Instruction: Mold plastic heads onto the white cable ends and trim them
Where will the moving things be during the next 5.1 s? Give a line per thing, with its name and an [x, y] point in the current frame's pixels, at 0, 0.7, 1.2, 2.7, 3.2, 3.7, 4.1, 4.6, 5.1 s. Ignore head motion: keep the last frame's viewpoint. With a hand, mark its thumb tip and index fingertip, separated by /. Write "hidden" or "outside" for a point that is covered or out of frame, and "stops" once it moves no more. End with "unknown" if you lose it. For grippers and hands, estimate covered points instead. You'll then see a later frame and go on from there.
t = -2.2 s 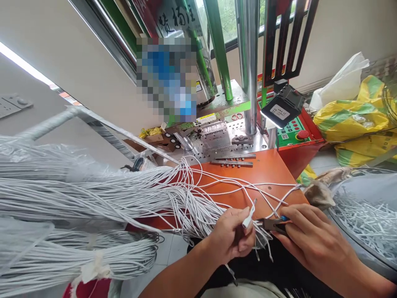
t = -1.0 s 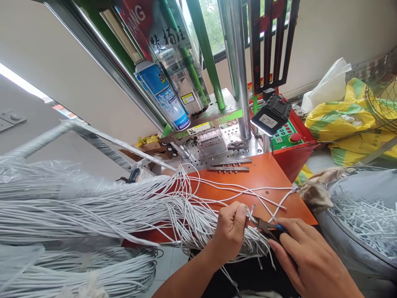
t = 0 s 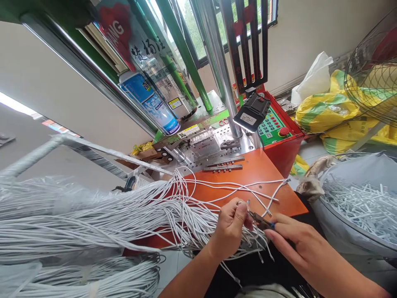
blue-handled cutting pliers: [265, 223] [269, 221] [266, 223] hidden [326, 235] [283, 224] [297, 210] [281, 211] [282, 223]
white cable with molded head: [247, 209] [249, 210] [244, 204] [248, 214] [263, 218] [264, 219] [265, 217] [274, 234] [276, 241]
left hand: [244, 204]/[249, 220] [248, 201]/[250, 217] [252, 202]/[248, 218] [240, 218]/[243, 231] [262, 217]/[262, 230] [260, 219]/[263, 230] [259, 215]/[264, 228] [268, 230]/[274, 242] [268, 234]/[273, 245]

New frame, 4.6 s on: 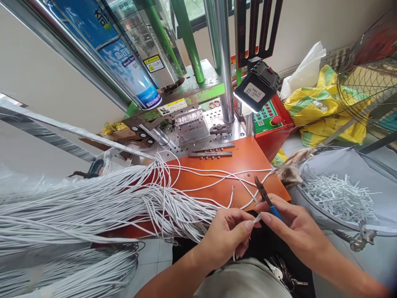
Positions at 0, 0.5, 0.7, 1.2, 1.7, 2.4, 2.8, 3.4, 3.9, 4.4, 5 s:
blue-handled cutting pliers: [268, 200] [268, 211] [270, 207] [266, 214] [253, 156] [253, 159] stops
white cable with molded head: [256, 219] [255, 226] [254, 218] [246, 209] [250, 203] [269, 198] [269, 213] [284, 184] stops
left hand: [257, 221]/[260, 230] [256, 224]/[259, 233] [254, 219]/[257, 226] [249, 209]/[252, 215] [250, 208]/[251, 209] [240, 233]/[250, 231] [228, 235]/[232, 245] [197, 198]/[200, 188] [211, 262]/[211, 253] [216, 271]/[217, 272] [220, 244]/[216, 227]
right hand: [261, 214]/[259, 217] [258, 222]/[258, 226] [264, 216]/[262, 217] [265, 224]/[270, 227] [254, 164]/[259, 170] [265, 203]/[256, 220] [279, 201]/[268, 214] [323, 187]/[328, 197] [255, 271]/[255, 270] [243, 270]/[242, 268] [239, 258]/[240, 258]

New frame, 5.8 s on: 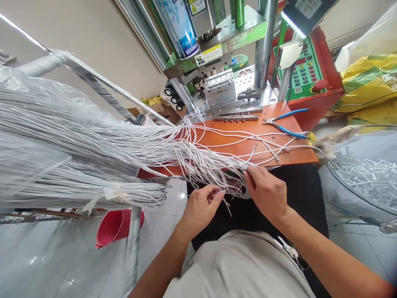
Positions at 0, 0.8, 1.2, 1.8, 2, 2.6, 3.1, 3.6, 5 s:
blue-handled cutting pliers: [282, 123] [282, 123] [276, 121] [292, 121] [262, 127] [279, 121] [252, 148] [252, 145] [255, 144]
white cable with molded head: [225, 201] [240, 135] [235, 137] [240, 119] [246, 118] [255, 128] [238, 130] [241, 128] [246, 127]
left hand: [225, 193]/[223, 195] [245, 165]/[245, 167] [230, 120]/[234, 134] [233, 103]/[235, 118] [242, 103]/[242, 118] [259, 126]/[264, 123] [239, 129]/[242, 128] [241, 128]/[249, 129] [245, 127]/[253, 132]
right hand: [247, 173]/[246, 174] [231, 125]/[246, 141] [270, 119]/[279, 109] [292, 102]/[285, 126] [255, 115]/[256, 131] [272, 116]/[270, 132] [256, 150]/[254, 156] [253, 145]/[252, 148] [258, 140]/[262, 152]

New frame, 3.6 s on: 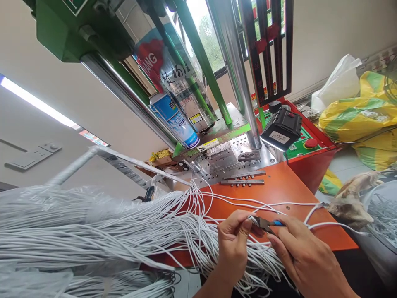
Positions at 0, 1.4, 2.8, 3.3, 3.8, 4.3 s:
blue-handled cutting pliers: [268, 225] [271, 224] [282, 224] [276, 229] [276, 241] [280, 232]
white cable with molded head: [252, 219] [257, 217] [257, 219] [257, 219] [257, 219] [260, 222]
left hand: [252, 220]/[261, 219] [256, 218]/[267, 222] [249, 214]/[259, 217] [253, 219]/[261, 216] [257, 220]/[266, 229] [257, 233]/[264, 219]
right hand: [272, 238]/[271, 236] [275, 231]/[284, 244] [283, 233]/[289, 246] [280, 236]/[289, 246] [282, 241]/[296, 279] [282, 241]/[281, 237]

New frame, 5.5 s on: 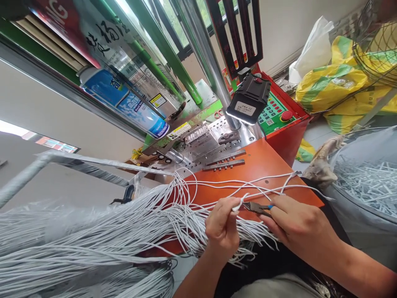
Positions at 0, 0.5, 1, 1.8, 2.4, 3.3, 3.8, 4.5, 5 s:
blue-handled cutting pliers: [262, 209] [260, 206] [259, 221] [259, 210] [260, 212] [259, 218] [279, 208] [261, 208] [260, 213]
white cable with molded head: [238, 205] [239, 203] [239, 207] [238, 201] [238, 200] [236, 205] [234, 217] [239, 194] [239, 202]
left hand: [234, 212]/[240, 201] [238, 207]/[246, 200] [242, 209]/[242, 224] [232, 199]/[238, 216] [244, 199]/[242, 215] [245, 206]/[240, 221] [235, 216]/[240, 226] [239, 198]/[250, 212] [239, 202]/[240, 218]
right hand: [264, 214]/[273, 223] [261, 213]/[268, 217] [266, 230]/[282, 255] [259, 219]/[262, 219] [259, 219]/[270, 233] [261, 225]/[274, 247] [278, 209]/[281, 236] [260, 218]/[267, 226] [259, 220]/[270, 233]

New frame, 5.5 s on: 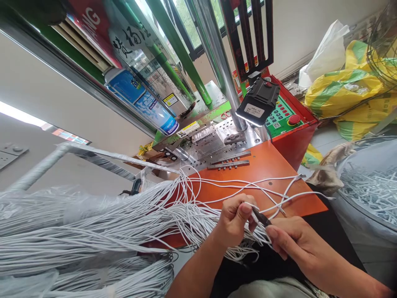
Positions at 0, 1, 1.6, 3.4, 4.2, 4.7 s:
blue-handled cutting pliers: [264, 221] [274, 208] [276, 211] [275, 209] [270, 203] [273, 213]
white cable with molded head: [249, 205] [251, 200] [258, 205] [261, 201] [252, 189] [256, 201]
left hand: [247, 204]/[252, 221] [245, 197]/[258, 207] [252, 189]/[258, 208] [258, 191]/[257, 215] [253, 191]/[260, 209] [249, 192]/[257, 202]
right hand: [267, 228]/[283, 252] [276, 219]/[282, 220] [277, 220]/[292, 239] [276, 217]/[287, 235] [270, 212]/[277, 225] [277, 220]/[294, 240]

